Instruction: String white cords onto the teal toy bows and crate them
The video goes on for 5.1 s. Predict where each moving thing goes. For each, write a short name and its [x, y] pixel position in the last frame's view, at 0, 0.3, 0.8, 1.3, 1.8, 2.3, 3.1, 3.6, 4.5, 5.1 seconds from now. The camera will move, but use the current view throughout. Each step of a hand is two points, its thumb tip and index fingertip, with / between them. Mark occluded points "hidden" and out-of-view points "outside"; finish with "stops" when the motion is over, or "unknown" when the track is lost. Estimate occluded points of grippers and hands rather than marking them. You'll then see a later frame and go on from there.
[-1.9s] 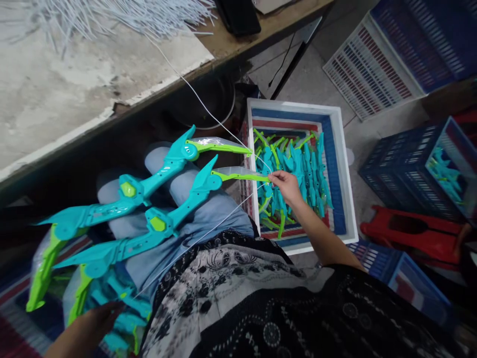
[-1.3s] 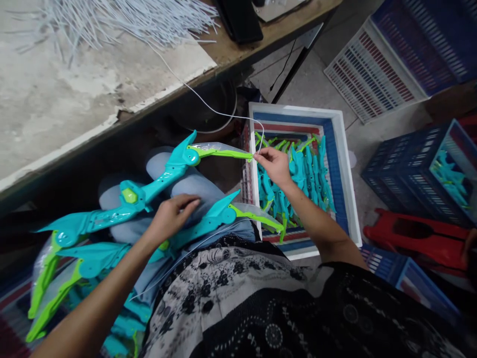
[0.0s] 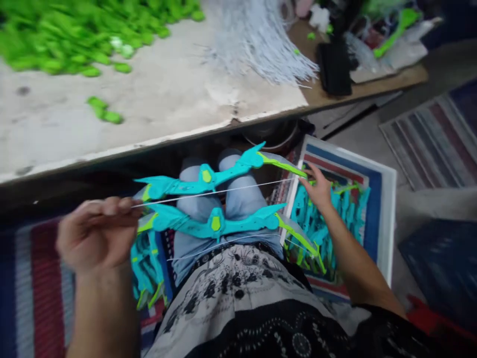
teal toy bow with green tips: [206, 182] [205, 182] [210, 173] [206, 174] [194, 181] [173, 193] [171, 198] [165, 203] [168, 203] [177, 198]
white cord: [220, 191] [221, 209] [193, 207] [177, 200] [168, 205] [159, 222] [141, 230] [120, 243] [95, 263] [102, 271]
left hand: [101, 209]/[119, 202] [170, 213]/[167, 195] [109, 214]/[121, 211] [58, 203]/[75, 199] [54, 204]/[67, 195] [66, 220]/[77, 212] [15, 225]/[25, 221] [9, 228]/[34, 223] [28, 224]/[46, 217] [53, 221]/[65, 215]
right hand: [299, 177]/[306, 164] [218, 187]/[213, 176] [195, 179]/[183, 173] [196, 178]/[185, 173] [186, 182]/[178, 176] [65, 216]/[80, 211] [54, 221]/[66, 222] [26, 223]/[5, 223] [32, 220]/[43, 223] [52, 216]/[65, 219]

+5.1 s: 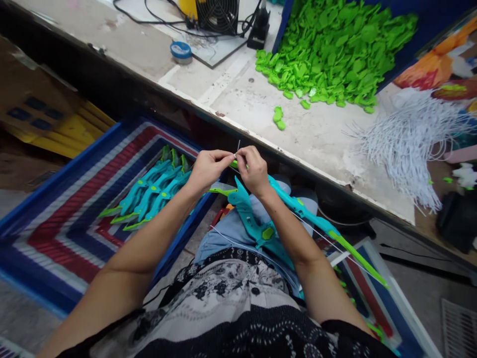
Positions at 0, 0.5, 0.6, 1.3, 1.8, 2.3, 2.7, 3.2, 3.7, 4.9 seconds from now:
teal toy bow with green tips: [300, 206] [292, 211] stops
teal toy bow with green tips: [265, 236] [265, 236] [266, 240] [264, 239] [267, 241] [267, 242] [266, 245] [263, 244] [257, 240] [255, 248]
white cord: [309, 227] [279, 222] [273, 221] [241, 216] stops
white cord: [242, 249] [236, 241] [238, 244] [251, 260] [242, 249] [241, 246] [240, 250] [239, 242] [237, 251] [228, 254]
left hand: [235, 158]/[236, 158] [203, 208]/[202, 214] [210, 226]/[208, 234] [201, 217]/[199, 219] [189, 193]/[192, 192] [190, 188]/[191, 191] [189, 192]/[191, 184] [189, 194]/[188, 191] [176, 184]/[175, 184] [184, 195]/[181, 195]
right hand: [239, 156]/[236, 160] [224, 179]/[216, 176] [207, 193]/[198, 190] [202, 205]/[200, 192] [205, 204]/[206, 191] [204, 206]/[205, 192] [200, 201]/[198, 187] [200, 164]/[204, 168] [174, 201]/[175, 205] [183, 190]/[184, 195]

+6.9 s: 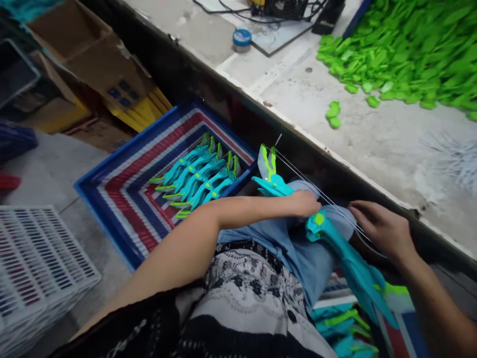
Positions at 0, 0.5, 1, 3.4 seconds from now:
teal toy bow with green tips: [322, 219] [192, 186] [194, 178] hidden
teal toy bow with green tips: [316, 227] [190, 197] [194, 185] hidden
white cord: [328, 199] [213, 160] [190, 171] hidden
white cord: [328, 206] [214, 165] [189, 176] hidden
left hand: [314, 209]/[313, 209] [191, 192]/[196, 181] [193, 185]/[191, 182] [298, 187]/[292, 182]
right hand: [353, 212]/[349, 207] [323, 124]/[322, 121] [239, 111]/[234, 81] outside

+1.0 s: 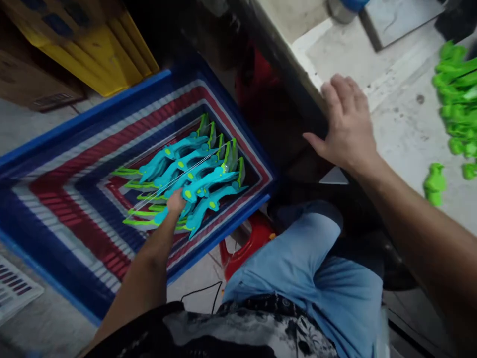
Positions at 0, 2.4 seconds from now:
left hand: [187, 197]/[184, 189] [343, 248]/[330, 232]
right hand: [302, 137]/[319, 87] outside

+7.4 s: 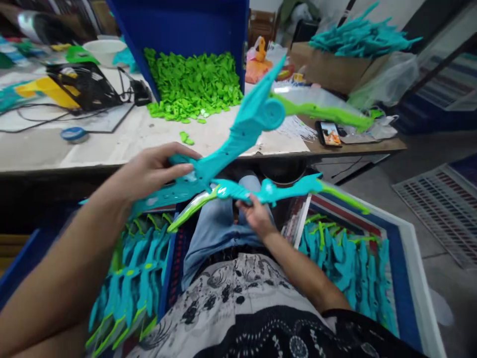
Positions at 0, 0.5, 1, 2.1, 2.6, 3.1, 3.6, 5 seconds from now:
teal toy bow with green tips: [200, 173] [229, 191] [226, 192] [231, 187] [232, 191] [233, 189] [238, 187] [237, 188]
teal toy bow with green tips: [267, 193] [235, 222] [242, 226] stops
small green plastic cap: [189, 142] [189, 142] [190, 139] [227, 182] [230, 188] [229, 183] hidden hidden
small green plastic cap: hidden hidden hidden [200, 120] [200, 120] [199, 120] [231, 145] [237, 192]
left hand: [198, 168]/[199, 158] [234, 190]/[234, 181] [248, 223]/[251, 216] [231, 175]/[229, 180] [233, 181]/[231, 181] [231, 197]/[232, 182] [236, 184]/[233, 187] [239, 188]/[235, 186]
right hand: [250, 193]/[250, 194] [228, 201]/[225, 205] [191, 140]/[189, 134] [229, 187]/[227, 187] [231, 192]/[230, 178] [203, 125]/[200, 122] [229, 141]/[228, 142] [238, 194]/[237, 180]

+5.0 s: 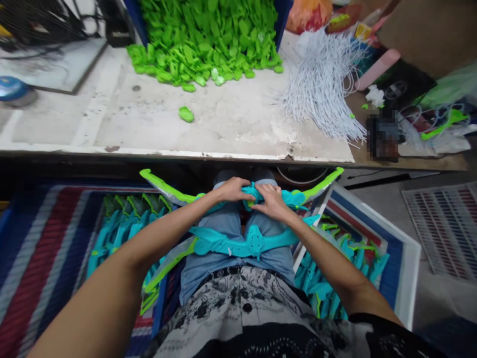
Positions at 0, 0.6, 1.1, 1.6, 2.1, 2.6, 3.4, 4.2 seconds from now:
teal toy bow with green tips: [253, 243] [254, 242] [256, 233] [253, 234] [258, 236] [248, 245] [247, 241] [251, 243]
small green plastic cap: [251, 203] [249, 191] stops
small green plastic cap: hidden hidden [243, 145] [256, 237] [282, 222] [250, 247] [249, 242] hidden
small green plastic cap: [186, 114] [186, 114] [186, 114] [186, 114] [186, 114] [186, 114] [186, 114] [215, 120]
left hand: [256, 200]/[249, 194] [251, 260]/[248, 231] [258, 234]/[248, 237] [257, 221]/[253, 225] [254, 241]/[258, 231] [251, 232]/[253, 230] [252, 237]/[250, 226] [254, 256]/[248, 245]
right hand: [253, 205]/[253, 186] [186, 114]/[182, 113] [240, 147]/[237, 139] [257, 245]/[253, 233] [278, 232]/[277, 220] [251, 256]/[246, 246] [248, 247]/[251, 231] [218, 121]/[214, 119]

